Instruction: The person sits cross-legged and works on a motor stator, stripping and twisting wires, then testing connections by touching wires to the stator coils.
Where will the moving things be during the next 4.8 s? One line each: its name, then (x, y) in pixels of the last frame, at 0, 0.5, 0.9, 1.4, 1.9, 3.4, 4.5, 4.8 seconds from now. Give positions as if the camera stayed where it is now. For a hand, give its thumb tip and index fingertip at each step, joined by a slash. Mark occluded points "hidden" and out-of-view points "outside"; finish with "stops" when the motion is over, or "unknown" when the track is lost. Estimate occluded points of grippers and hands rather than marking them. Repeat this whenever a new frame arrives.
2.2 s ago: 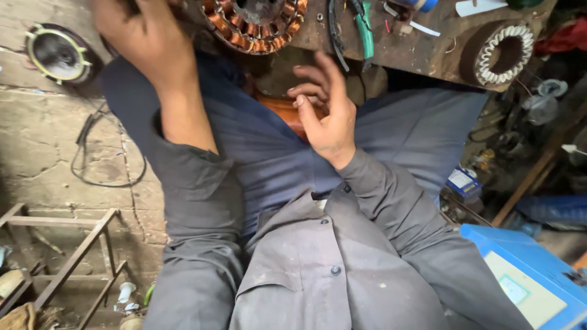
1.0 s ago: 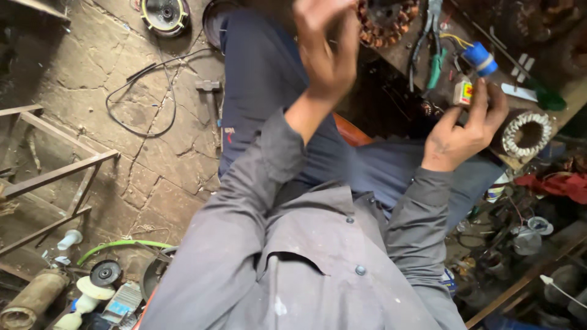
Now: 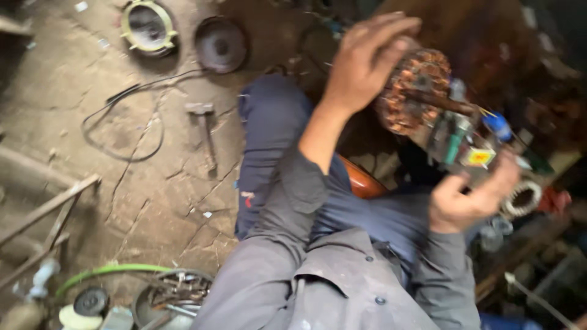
copper-wound fan stator with shaft: (415, 92) (425, 89) (456, 108) (462, 130) (437, 130) (432, 122) (429, 117) (427, 115)
left hand: (405, 43)/(410, 20) (432, 47)/(435, 31) (409, 96)/(440, 33) (433, 137)/(514, 112) (404, 118)/(498, 120) (392, 109)/(474, 122) (386, 100)/(467, 106) (393, 101)/(463, 98)
right hand: (465, 172)/(506, 150) (458, 100)/(471, 89) (548, 134)/(554, 125) (548, 224)/(563, 215) (402, 211)/(407, 202) (396, 197)/(401, 185) (397, 197)/(402, 185) (408, 198)/(417, 188)

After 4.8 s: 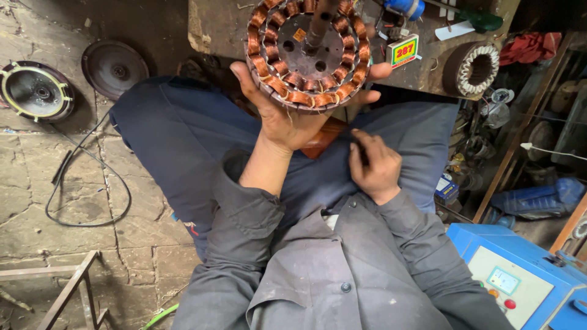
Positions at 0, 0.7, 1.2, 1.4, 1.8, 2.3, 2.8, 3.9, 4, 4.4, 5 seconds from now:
copper-wound fan stator with shaft: (308, 51) (307, 61) (329, 78) (338, 82) (349, 85) (318, 66) (337, 48) (293, 22) (294, 20) (291, 13) (308, 69)
left hand: (230, 69)/(328, 10) (236, 110)/(285, 64) (296, 152)/(328, 5) (310, 166)/(322, 8) (327, 164)/(330, 15) (252, 110)/(313, 21) (247, 77)/(208, 22) (173, 63)/(167, 40) (173, 60)/(168, 40) (163, 58)/(153, 38) (105, 149)/(103, 146)
right hand: (355, 143)/(356, 130) (337, 145)/(356, 130) (373, 122)/(377, 109) (371, 121)/(375, 106) (385, 109)/(388, 103) (374, 79)/(395, 52) (381, 48)/(391, 28) (322, 8)/outside (311, 6)/outside (311, 8)/outside outside

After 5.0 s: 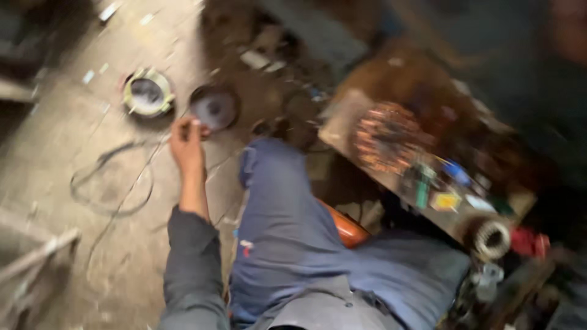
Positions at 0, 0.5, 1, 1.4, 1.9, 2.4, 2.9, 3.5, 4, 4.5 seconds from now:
dark gray cable with red and gray leads: (105, 213) (105, 213) (105, 213) (111, 214) (133, 175) (299, 305) (371, 319) outside (435, 193) (380, 182)
left hand: (197, 125)/(196, 122) (216, 174)/(204, 170) (188, 135)/(182, 126) (207, 170)/(200, 172) (140, 185)/(141, 189) outside outside/(383, 300) (312, 257)/(323, 254) (342, 174)/(336, 168) (324, 177)/(313, 171)
right hand: (491, 63)/(502, 82) (337, 165)/(349, 172) (353, 151)/(367, 155) (369, 120)/(389, 123) (383, 57)/(407, 56) outside (418, 309)/(394, 314) outside (487, 273)/(480, 269) (485, 217)/(481, 228)

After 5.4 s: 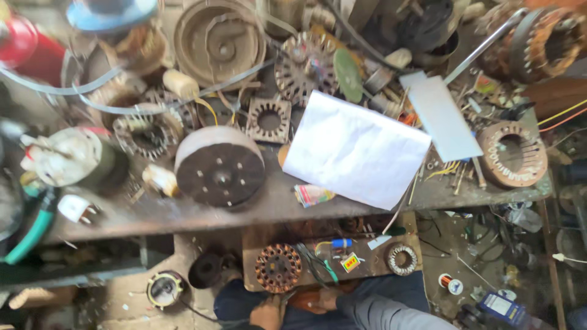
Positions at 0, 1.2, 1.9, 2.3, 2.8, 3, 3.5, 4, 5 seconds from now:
dark gray cable with red and gray leads: (289, 297) outside outside outside outside outside outside outside outside
left hand: (287, 300)/(279, 296) outside outside outside outside outside outside (183, 295)/(187, 284) (191, 270)/(189, 264)
right hand: (299, 305)/(304, 299) outside outside outside outside outside outside (422, 314)/(410, 306) (409, 318)/(397, 307)

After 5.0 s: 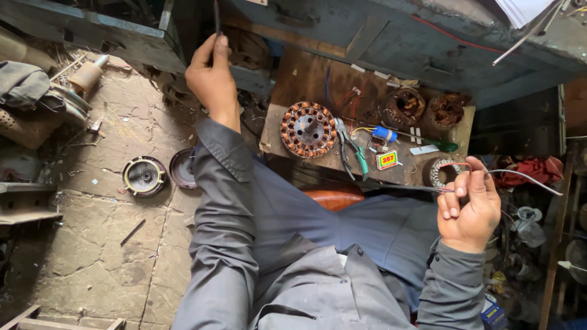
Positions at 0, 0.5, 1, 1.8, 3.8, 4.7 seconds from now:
dark gray cable with red and gray leads: (385, 184) (389, 185) (390, 184) (392, 187) (399, 212) (382, 201)
left hand: (223, 39)/(220, 34) (230, 37)/(226, 33) (227, 22)/outside (219, 30)/outside unknown
right hand: (484, 173)/(471, 160) (475, 171)/(461, 161) (472, 171)/(457, 161) (469, 173)/(455, 163) (484, 195)/(469, 185) (456, 184)/(443, 175)

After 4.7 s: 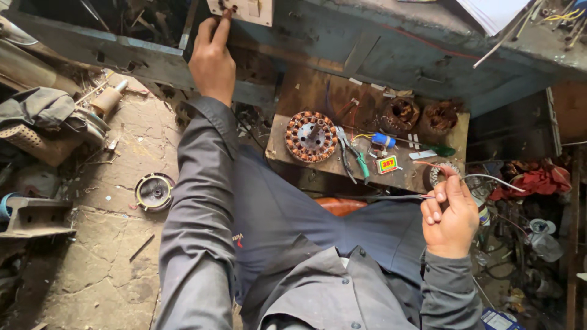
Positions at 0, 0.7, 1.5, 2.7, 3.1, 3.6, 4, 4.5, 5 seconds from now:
dark gray cable with red and gray leads: (385, 197) (370, 191) (354, 187) (339, 209) (340, 207) (340, 208) (345, 201) (352, 199) (347, 204)
left hand: (221, 41)/(227, 14) (245, 84)/(229, 68) (354, 195)/(354, 190) (321, 198)/(323, 197) (321, 199)/(325, 192) (320, 198)/(324, 191) (324, 193)/(326, 186) (336, 194)/(335, 187) (332, 196)/(333, 190)
right hand: (458, 179)/(445, 170) (437, 170)/(424, 161) (368, 196)/(371, 197) (370, 193)/(374, 183) (370, 192)/(372, 184) (370, 193)/(372, 185) (380, 184)/(382, 176) (387, 183)/(389, 176) (373, 186)/(372, 179)

